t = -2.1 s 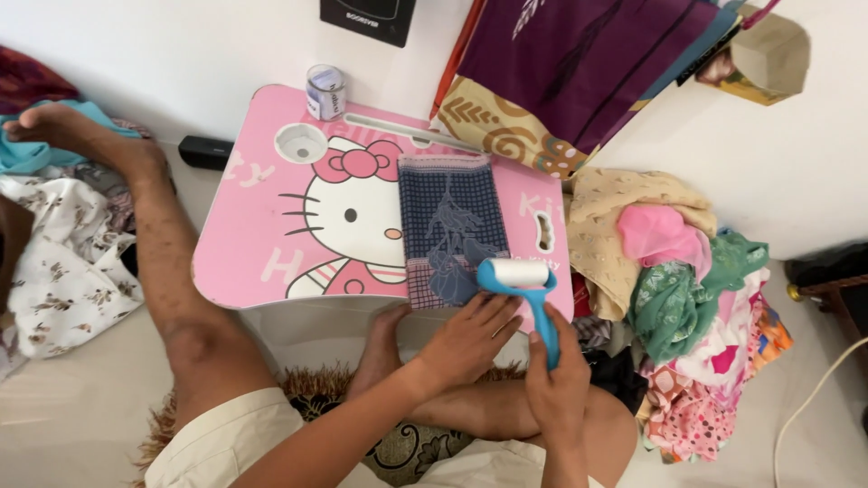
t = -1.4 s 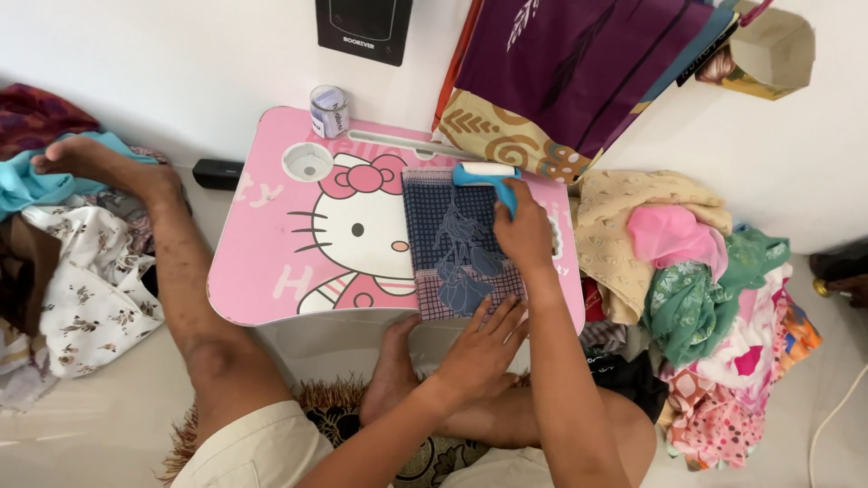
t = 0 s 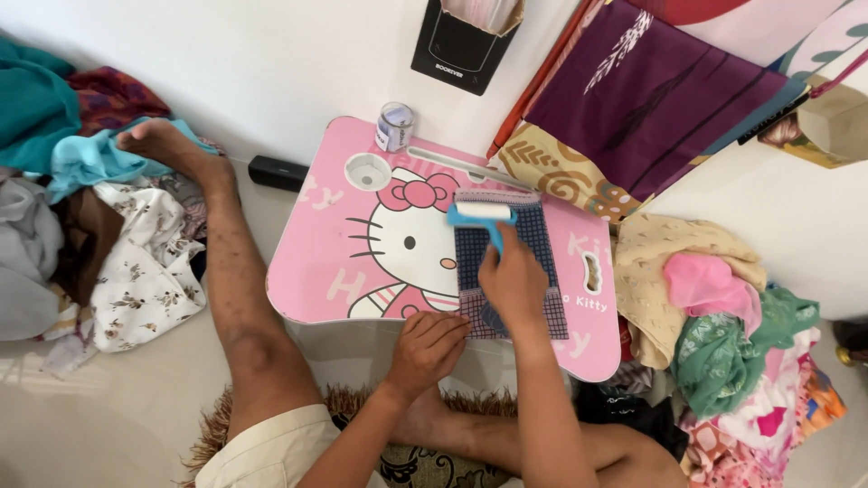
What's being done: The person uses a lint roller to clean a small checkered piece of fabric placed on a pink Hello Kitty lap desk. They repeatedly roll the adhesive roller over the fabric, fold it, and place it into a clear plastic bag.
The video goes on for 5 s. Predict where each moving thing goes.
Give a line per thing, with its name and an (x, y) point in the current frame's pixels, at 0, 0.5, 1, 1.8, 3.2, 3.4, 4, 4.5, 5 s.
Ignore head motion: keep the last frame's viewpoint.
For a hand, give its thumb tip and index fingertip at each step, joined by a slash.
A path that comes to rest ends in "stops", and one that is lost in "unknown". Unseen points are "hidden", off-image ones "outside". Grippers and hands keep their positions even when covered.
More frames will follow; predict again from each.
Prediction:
blue lint roller: (487, 222) (508, 322) (482, 198) (548, 257) (519, 230) (506, 317) (489, 198) (551, 286) (643, 254)
checkered fabric with floral print: (505, 264) (506, 260) (488, 264) (493, 263) (497, 262) (505, 259) (488, 269) (498, 266) (483, 290)
left hand: (468, 331)/(473, 328) (466, 332)/(468, 328) (462, 329)/(465, 324) (539, 388)/(562, 348) (467, 328)/(472, 337) (465, 329)/(470, 337) (461, 329)/(466, 338) (452, 331)/(456, 345) (428, 349)/(430, 365)
right hand: (494, 247)/(499, 227) (522, 368)/(530, 332) (492, 216)/(495, 195) (551, 286)/(558, 262) (527, 259)/(529, 234) (514, 359)/(518, 326) (496, 217)/(501, 198) (553, 319)/(561, 290) (634, 296)/(646, 261)

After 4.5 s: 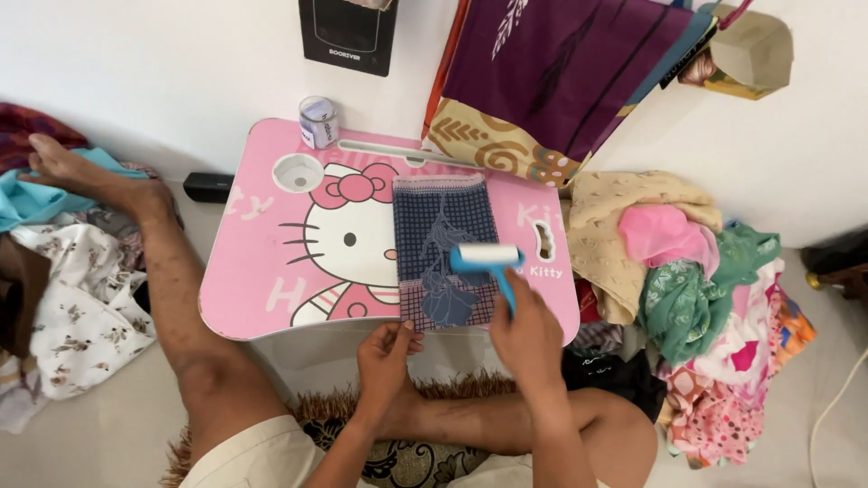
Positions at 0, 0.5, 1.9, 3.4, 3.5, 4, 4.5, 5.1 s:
blue lint roller: (492, 266) (574, 223) (796, 105) stops
checkered fabric with floral print: (446, 252) (441, 277) (462, 264) (480, 252) (482, 252) (479, 250) (477, 253) (484, 242)
left hand: (408, 323)/(415, 336) (393, 343)/(397, 358) (438, 362)/(441, 274) (443, 266)/(429, 226) (444, 265)/(431, 221) (444, 261)/(420, 216) (443, 260)/(419, 233) (439, 244)/(430, 233)
right hand: (501, 298)/(508, 267) (570, 264)/(579, 229) (491, 291)/(482, 261) (516, 265)/(518, 258) (517, 262)/(520, 254) (520, 256)/(527, 244) (517, 260)/(527, 256) (522, 247)/(531, 246)

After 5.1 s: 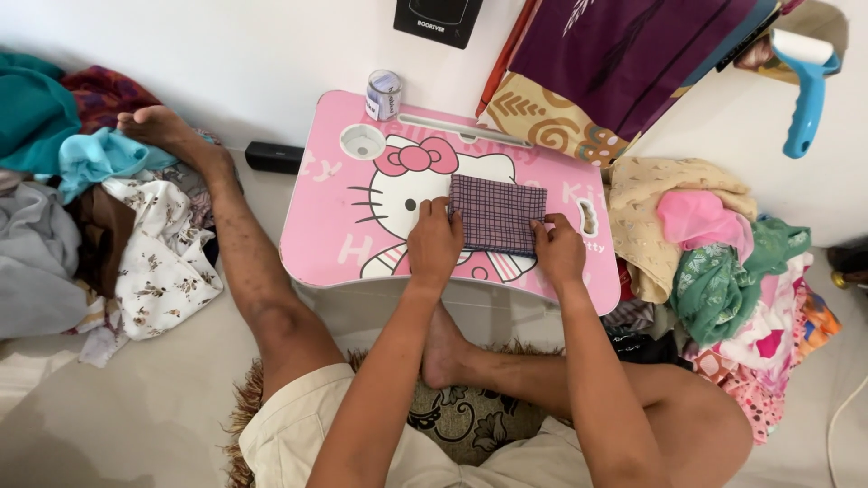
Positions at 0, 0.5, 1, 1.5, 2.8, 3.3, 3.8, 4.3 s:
checkered fabric with floral print: (498, 216) (496, 216) (491, 221) (461, 232) (471, 221) (480, 220) (445, 237) (433, 248)
left hand: (455, 214)/(446, 204) (454, 215)/(447, 203) (491, 217)/(482, 182) (464, 248)/(440, 199) (449, 228)/(440, 198) (459, 233)/(451, 189) (516, 300)/(493, 252) (479, 285)/(478, 267)
right hand: (534, 223)/(542, 223) (532, 223)/(542, 223) (499, 228)/(509, 195) (466, 282)/(479, 213) (474, 268)/(489, 231) (487, 282)/(501, 244) (678, 223)/(709, 196) (779, 111)/(809, 84)

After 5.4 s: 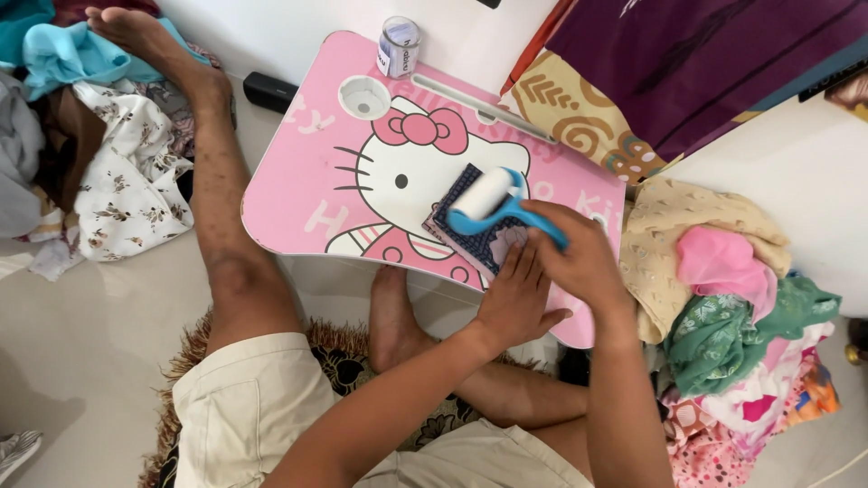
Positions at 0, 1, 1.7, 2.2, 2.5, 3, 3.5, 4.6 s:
blue lint roller: (498, 206) (484, 232) (507, 212) (522, 233) (483, 216) (524, 204) (571, 189) (554, 212)
checkered fabric with floral print: (477, 228) (493, 220) (495, 222) (501, 215) (503, 214) (494, 219) (508, 216) (507, 211)
left hand: (577, 310)/(550, 258) (569, 303)/(550, 288) (569, 351)/(558, 264) (546, 317)/(555, 269) (557, 302)/(555, 294) (545, 313)/(561, 259) (509, 258)/(501, 205) (478, 239)/(472, 202)
right hand: (534, 229)/(521, 207) (512, 258)/(497, 237) (539, 239)/(527, 214) (557, 261)/(543, 234) (515, 244)/(499, 219) (558, 226)/(544, 201) (595, 223)/(591, 193) (582, 241)/(572, 216)

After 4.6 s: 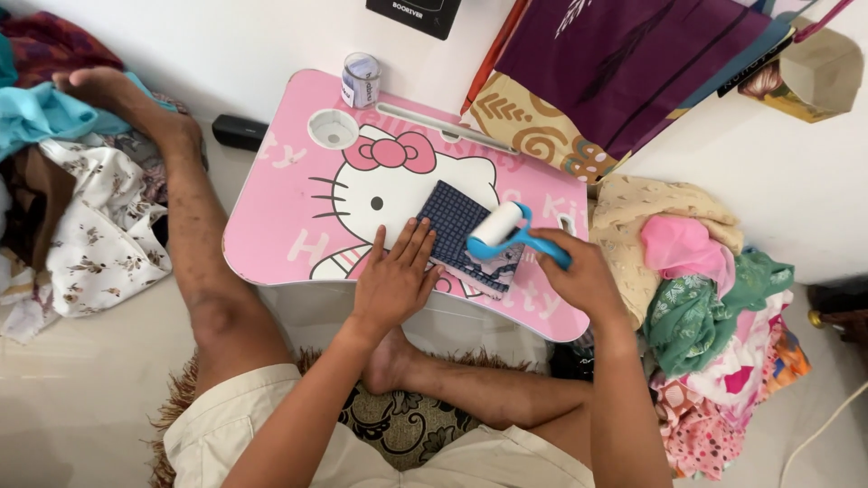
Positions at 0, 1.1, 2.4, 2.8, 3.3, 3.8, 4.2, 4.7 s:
blue lint roller: (511, 235) (516, 245) (552, 282) (858, 96) (789, 91) (807, 99) stops
left hand: (444, 267)/(434, 232) (458, 293)/(434, 231) (457, 291)/(438, 229) (453, 290)/(433, 232) (450, 288)/(439, 245) (415, 271)/(429, 262) (442, 202)/(442, 169) (442, 183)/(437, 162)
right hand: (542, 259)/(529, 236) (546, 272)/(537, 249) (593, 305)/(589, 281) outside (797, 135)/outside (481, 285)/(479, 261) (529, 212)/(537, 191) (518, 199)/(521, 182)

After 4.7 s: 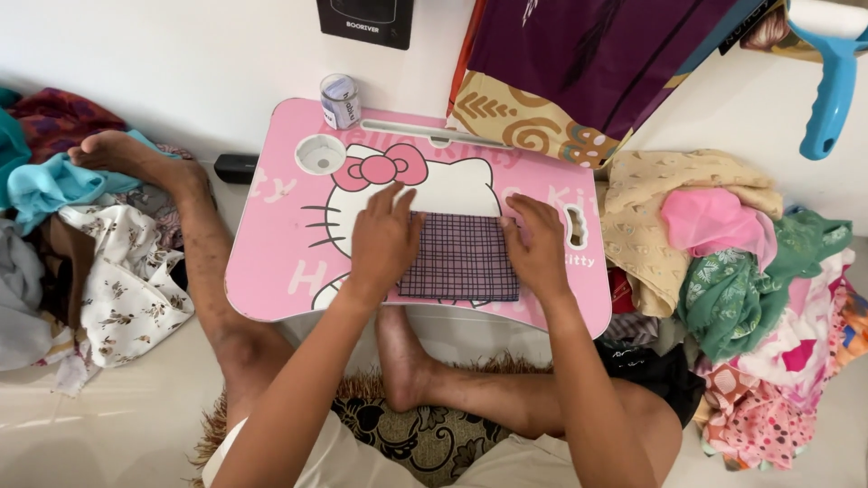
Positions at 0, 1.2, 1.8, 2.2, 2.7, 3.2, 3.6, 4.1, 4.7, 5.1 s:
blue lint roller: (834, 57) (834, 57) (813, 73) (816, 57) (492, 246) (433, 242) (455, 253) (424, 271) (464, 244) (476, 208)
checkered fabric with floral print: (460, 256) (462, 276) (414, 272) (414, 273) (424, 261) (440, 281) (439, 274) stops
left hand: (419, 213)/(412, 192) (453, 271)/(444, 219) (521, 313)/(493, 254) (528, 323)/(493, 260) (536, 357)/(504, 260) (520, 341)/(512, 300) (518, 340)/(511, 294) (528, 314)/(510, 271) (521, 345)/(515, 282) (541, 343)/(517, 265)
right hand: (504, 217)/(505, 199) (507, 332)/(531, 287) (854, 167)/outside (855, 102)/outside (523, 278)/(502, 255) (448, 254)/(428, 242) (468, 281)/(449, 261) (432, 291)/(418, 274) (485, 262)/(469, 245) (498, 231)/(483, 211)

